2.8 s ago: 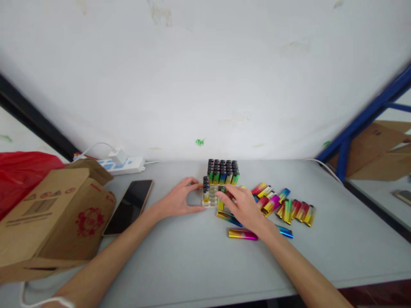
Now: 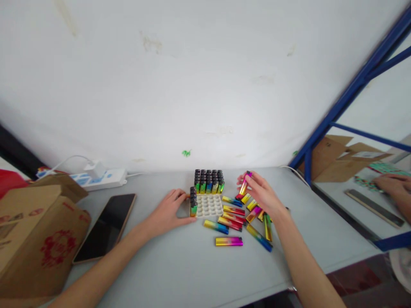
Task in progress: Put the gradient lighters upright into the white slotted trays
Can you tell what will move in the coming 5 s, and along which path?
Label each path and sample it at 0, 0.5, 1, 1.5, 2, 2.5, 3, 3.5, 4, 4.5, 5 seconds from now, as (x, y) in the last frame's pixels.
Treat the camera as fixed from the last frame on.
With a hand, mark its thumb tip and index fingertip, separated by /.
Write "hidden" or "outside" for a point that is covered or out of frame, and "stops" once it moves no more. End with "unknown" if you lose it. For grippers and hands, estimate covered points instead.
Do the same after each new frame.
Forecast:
white slotted tray: (208, 206) (205, 208) (204, 208) (204, 211) (202, 212) (207, 209) stops
magenta-gold gradient lighter: (245, 184) (217, 190) (217, 190) (204, 194) (199, 196) (199, 193) stops
magenta-gold gradient lighter: (229, 242) (229, 242) (229, 242) (229, 242) (229, 242) (229, 245) (235, 227) (217, 191) (215, 194) (203, 199) (199, 198)
right hand: (245, 176)/(243, 180) (205, 185)/(216, 198) (207, 185)/(215, 197) (202, 193)/(207, 200) (201, 199)/(200, 199) (231, 236)/(230, 233) (240, 227)/(240, 222) (205, 185)/(216, 198) (207, 190)/(211, 199) (202, 198)/(204, 203) (205, 198)/(209, 201)

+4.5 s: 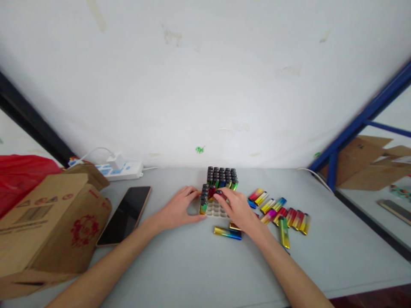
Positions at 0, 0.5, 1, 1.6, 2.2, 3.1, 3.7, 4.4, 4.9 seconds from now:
red-gold gradient lighter: (299, 220) (299, 220) (299, 219) (299, 218) (255, 189) (232, 200) (222, 206) (212, 196) (212, 196)
right hand: (215, 195)/(216, 200) (217, 195)/(221, 199) (273, 215)/(277, 203) (292, 223)/(293, 205) (252, 183)/(250, 176) (221, 196)/(231, 208) (216, 197)/(221, 208) (223, 196)/(225, 202) (274, 239)/(274, 234)

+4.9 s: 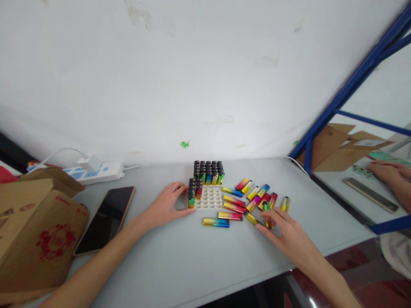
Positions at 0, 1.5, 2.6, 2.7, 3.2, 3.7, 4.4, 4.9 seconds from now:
white slotted tray: (207, 198) (205, 199) (200, 205) (200, 204) (207, 197) stops
blue-gold gradient lighter: (258, 224) (219, 187) (197, 193) stops
red-gold gradient lighter: (230, 216) (230, 216) (230, 216) (230, 216) (230, 216) (227, 215) (211, 182) (219, 189)
right hand: (259, 223)/(259, 219) (210, 184)/(220, 197) (197, 200)/(202, 201) (197, 199)/(202, 198) (244, 208)/(238, 203) (237, 216)/(232, 213) (209, 178)/(215, 191) (210, 183)/(215, 193)

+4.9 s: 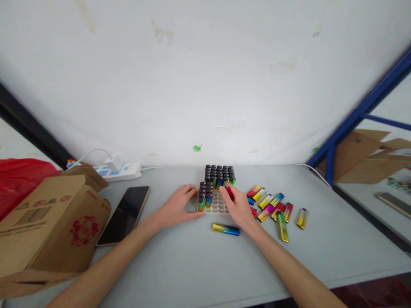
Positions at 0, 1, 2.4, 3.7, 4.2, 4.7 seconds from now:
red-gold gradient lighter: (230, 193) (206, 205) stops
silver-gold gradient lighter: (259, 194) (259, 194) (246, 177) (227, 191) (222, 187) (215, 193)
right hand: (221, 187)/(225, 198) (212, 205)/(218, 209) (247, 179)/(248, 178) (218, 186)/(229, 199) (219, 185)/(222, 193) (217, 190)/(220, 195)

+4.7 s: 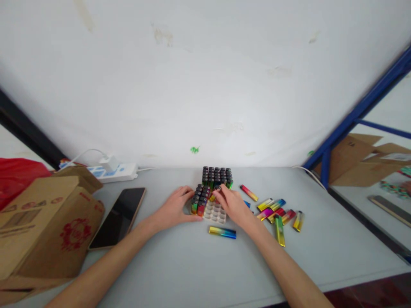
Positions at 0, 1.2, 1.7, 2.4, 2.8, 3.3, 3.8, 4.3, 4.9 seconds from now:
red-gold gradient lighter: (241, 215) (241, 215) (239, 215) (240, 191) (226, 194) (229, 191) (217, 197) (212, 197) (212, 197)
right hand: (214, 193)/(217, 198) (255, 215)/(251, 209) (249, 221)/(245, 215) (240, 180)/(236, 182) (222, 178)/(227, 201) (230, 177)/(223, 196) (216, 196)/(214, 191) (213, 202)/(210, 197) (238, 188)/(239, 192)

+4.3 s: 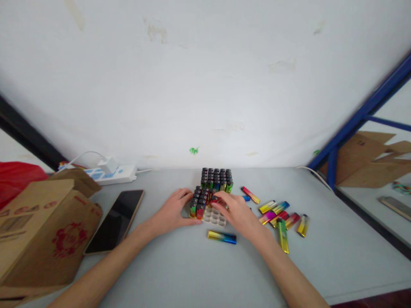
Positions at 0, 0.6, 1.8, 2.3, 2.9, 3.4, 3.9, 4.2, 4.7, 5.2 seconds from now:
red-gold gradient lighter: (250, 195) (249, 193) (267, 177) (243, 187) (240, 191) (238, 195) (237, 199) (231, 200) (217, 204) (212, 201)
right hand: (213, 204)/(209, 199) (239, 189)/(240, 194) (265, 176)/(262, 168) (236, 184)/(239, 192) (230, 186)/(236, 199) (229, 189)/(236, 201) (228, 195)/(235, 206) (225, 194)/(228, 204) (213, 204)/(214, 207) (207, 204)/(217, 209)

